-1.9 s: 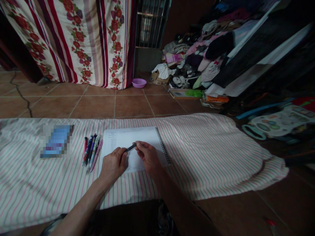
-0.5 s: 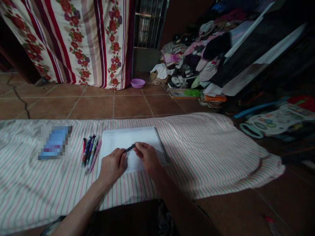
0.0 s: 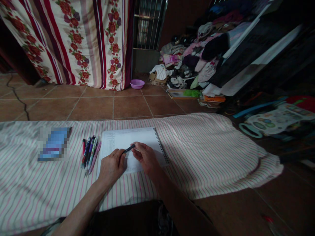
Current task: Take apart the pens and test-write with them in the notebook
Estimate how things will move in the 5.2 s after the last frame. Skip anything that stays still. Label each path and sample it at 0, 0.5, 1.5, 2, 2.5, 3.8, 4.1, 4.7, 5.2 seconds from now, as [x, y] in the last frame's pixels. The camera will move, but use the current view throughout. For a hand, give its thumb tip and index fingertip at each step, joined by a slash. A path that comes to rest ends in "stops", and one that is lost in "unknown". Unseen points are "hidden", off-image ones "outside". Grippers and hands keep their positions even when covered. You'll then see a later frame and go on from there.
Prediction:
black pen barrel: [125, 151] [126, 151] [123, 202] outside outside outside outside outside outside
small pen tip cone: [134, 145] [135, 145] [145, 183] outside outside outside outside outside outside
black pen grip sleeve: [130, 147] [131, 149] [136, 190] outside outside outside outside outside outside
left hand: [124, 154]/[125, 153] [124, 154]/[126, 153] [120, 207]/[124, 191] outside outside outside outside outside outside
right hand: [135, 142]/[135, 144] [135, 143]/[135, 144] [147, 190]/[149, 183] outside unknown

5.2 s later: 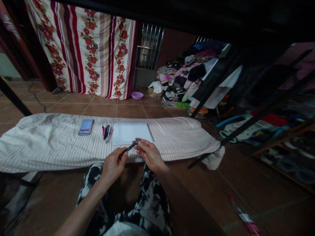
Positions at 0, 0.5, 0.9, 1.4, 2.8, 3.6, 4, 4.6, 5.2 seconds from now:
black pen barrel: [127, 151] [129, 151] [132, 148] [133, 143] [130, 136] stops
small pen tip cone: [137, 142] [138, 143] [140, 143] [140, 139] [141, 130] [143, 131] stops
black pen grip sleeve: [133, 145] [135, 146] [137, 145] [137, 141] [133, 135] stops
left hand: [127, 153]/[128, 149] [130, 153]/[131, 148] [132, 150]/[133, 149] [135, 144]/[135, 142] [131, 136]/[131, 136] stops
right hand: [138, 141]/[137, 140] [141, 142]/[140, 141] [141, 140]/[140, 141] [141, 136]/[140, 138] [141, 130]/[140, 130] [144, 131]/[142, 130] [145, 133]/[143, 131] stops

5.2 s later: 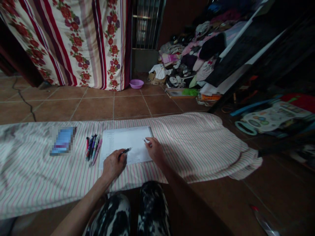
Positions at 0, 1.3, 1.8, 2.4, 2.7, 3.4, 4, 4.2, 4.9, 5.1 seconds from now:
black pen barrel: [125, 152] [122, 166] [122, 166] [122, 162] [121, 160] [122, 158] [123, 160] [122, 163] [118, 166] [118, 166]
black pen grip sleeve: [127, 150] [127, 162] [129, 159] [135, 153] [141, 150] [142, 148] stops
left hand: [123, 155]/[124, 151] [123, 167]/[124, 163] [121, 168]/[124, 164] [119, 166]/[121, 162] [119, 164]/[121, 160] [121, 161]/[122, 158] [123, 163]/[124, 158] [123, 165]/[124, 162] [117, 169]/[118, 167] [117, 168]/[118, 166]
right hand: [147, 143]/[145, 139] [128, 160]/[128, 159] [130, 157]/[129, 157] [137, 151]/[134, 152] [141, 148]/[139, 147] [143, 151]/[141, 146] [129, 158]/[127, 160] [127, 159]/[126, 161] [125, 158]/[125, 161] [125, 157]/[124, 161]

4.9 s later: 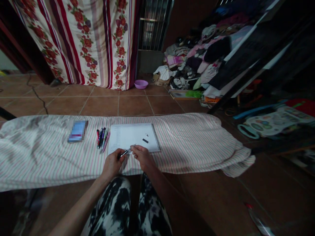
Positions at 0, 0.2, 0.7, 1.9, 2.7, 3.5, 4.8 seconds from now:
black pen barrel: [125, 153] [125, 153] [125, 152] [121, 155] [124, 134] [121, 133] [120, 135]
left hand: [124, 156]/[125, 154] [124, 155]/[125, 153] [124, 155]/[125, 153] [119, 160]/[117, 153] [121, 135]/[120, 132] [120, 131]/[118, 132] [117, 135]/[117, 134]
right hand: [131, 146]/[131, 149] [131, 146]/[130, 149] [131, 145]/[131, 148] [135, 146]/[136, 146] [135, 129]/[135, 130] [133, 132]/[133, 132] [134, 131]/[132, 132]

